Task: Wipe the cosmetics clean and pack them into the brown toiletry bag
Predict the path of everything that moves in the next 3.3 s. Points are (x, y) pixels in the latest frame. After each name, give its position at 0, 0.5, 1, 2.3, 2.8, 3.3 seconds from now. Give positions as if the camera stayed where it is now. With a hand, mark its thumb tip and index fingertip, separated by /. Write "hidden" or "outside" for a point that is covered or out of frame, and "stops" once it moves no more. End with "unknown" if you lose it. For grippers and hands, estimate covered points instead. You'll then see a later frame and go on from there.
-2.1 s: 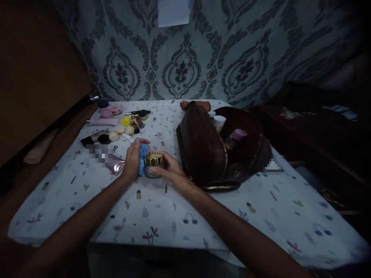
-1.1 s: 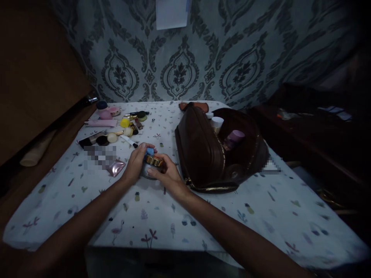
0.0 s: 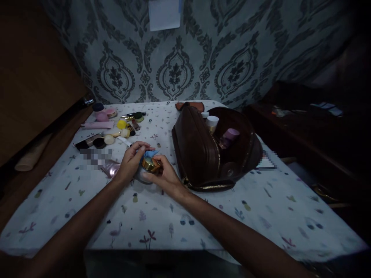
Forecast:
blue wiping cloth: (149, 154) (148, 155) (149, 164) (142, 168) (134, 164) (200, 176)
frosted jar with gold lid: (148, 169) (148, 172) (152, 177) (152, 169) (149, 184) (281, 129)
left hand: (147, 145)/(149, 147) (148, 146)/(151, 150) (147, 157)/(151, 150) (135, 157)/(146, 157) (133, 151)/(138, 167) (214, 152)/(212, 152)
right hand: (142, 175)/(151, 160) (143, 183)/(144, 158) (148, 189)/(149, 171) (162, 168)/(160, 169) (164, 181)/(153, 174) (320, 131)/(276, 95)

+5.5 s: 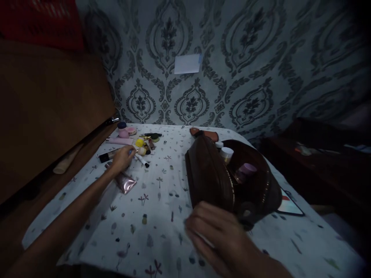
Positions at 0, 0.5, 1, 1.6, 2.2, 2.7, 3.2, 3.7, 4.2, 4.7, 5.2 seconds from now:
blue wiping cloth: hidden hidden (127, 133) (139, 151) (151, 173) (160, 181) (156, 177) (158, 178) (161, 181) (157, 179) (153, 178)
round pink jar: (123, 134) (127, 133) (131, 132) (147, 152) (159, 180) (159, 187) (156, 188) (161, 185) (161, 188) (161, 185) (162, 183)
right hand: (191, 224)/(188, 233) (150, 187)/(148, 188) (148, 192)/(144, 192) (154, 178)/(153, 172) (152, 188)/(163, 172) (149, 200)/(157, 177) (152, 200)/(159, 171) (153, 194)/(160, 180) (155, 195)/(159, 182) (155, 192)/(160, 177) (157, 186)/(164, 175)

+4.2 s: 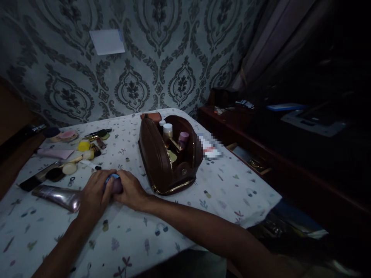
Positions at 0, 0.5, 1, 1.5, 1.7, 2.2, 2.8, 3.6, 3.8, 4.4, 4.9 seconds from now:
blue wiping cloth: (111, 178) (105, 179) (100, 179) (103, 195) (103, 196) (103, 197) (102, 196) (103, 197) (103, 197) (102, 198) (101, 185)
left hand: (112, 179)/(116, 172) (111, 177)/(114, 169) (106, 173)/(111, 170) (102, 171)/(109, 171) (102, 172)/(110, 172) (103, 172)/(110, 171) (102, 172)/(109, 171) (103, 172)/(111, 171) (103, 172)/(111, 172) (102, 172)/(110, 172) (95, 169)/(108, 170)
right hand: (111, 195)/(112, 181) (111, 192)/(112, 175) (108, 186)/(115, 171) (106, 191)/(111, 175) (103, 192)/(111, 177) (108, 182)/(112, 175) (108, 179)/(112, 177) (104, 193)/(111, 173) (106, 192)/(111, 172) (108, 178)/(112, 174) (101, 192)/(112, 177)

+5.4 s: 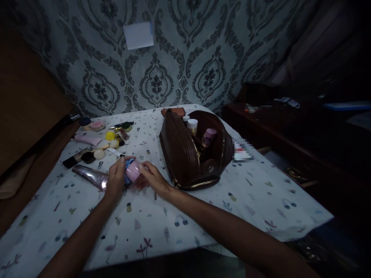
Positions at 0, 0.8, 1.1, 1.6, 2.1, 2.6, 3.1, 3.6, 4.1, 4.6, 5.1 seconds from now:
blue wiping cloth: (128, 171) (126, 169) (126, 169) (127, 168) (129, 168) (127, 168) (130, 166) (127, 169) (131, 168) (138, 178) (148, 190)
round pink jar: (134, 171) (134, 173) (133, 173) (133, 173) (135, 173) (133, 172) (135, 173) (134, 173) (138, 175) (134, 174) (159, 163)
right hand: (136, 163)/(138, 169) (129, 175)/(137, 167) (133, 171)/(134, 168) (134, 167)/(135, 167) (134, 169)/(135, 168) (137, 166)/(134, 165) (134, 169)/(138, 168) (137, 164)/(134, 167) (133, 175)/(138, 168) (134, 181)/(132, 169) (167, 177)/(156, 145)

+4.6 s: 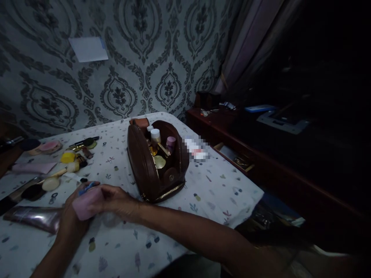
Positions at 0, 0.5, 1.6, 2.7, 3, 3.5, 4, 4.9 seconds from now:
blue wiping cloth: (96, 205) (106, 218) (157, 194) stops
round pink jar: (89, 203) (101, 192) (163, 170) hidden hidden hidden hidden hidden
right hand: (85, 214)/(88, 196) (104, 210)/(102, 170) (170, 179)/(160, 164) (162, 183)/(156, 174) (166, 180)/(163, 177) (167, 179)/(164, 181) unknown

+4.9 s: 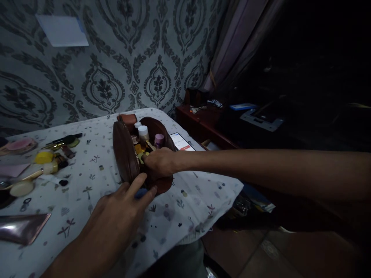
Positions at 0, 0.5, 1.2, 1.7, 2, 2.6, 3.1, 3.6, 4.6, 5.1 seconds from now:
blue wiping cloth: (141, 193) (141, 193) (141, 193) (141, 194) (140, 193) (137, 199) (76, 198) outside (23, 162) (36, 156)
metallic pink tube: (20, 228) (20, 228) (20, 228) (20, 228) (20, 228) (20, 228) (20, 228) (20, 228) (42, 207) (45, 207)
left hand: (131, 203)/(153, 190) (134, 202)/(154, 189) (132, 202)/(153, 188) (132, 202)/(153, 189) (132, 202)/(154, 188) (131, 207)/(149, 193) (62, 201)/(74, 193) outside (28, 159)/(29, 160) (46, 156)/(38, 155)
right hand: (151, 181)/(148, 166) (150, 184)/(143, 165) (152, 158)/(148, 159) (155, 180)/(155, 177) (155, 180)/(155, 177) (173, 173)/(168, 181) (115, 230)/(91, 240) (34, 239)/(33, 225) (53, 212)/(47, 203) (55, 211)/(48, 203)

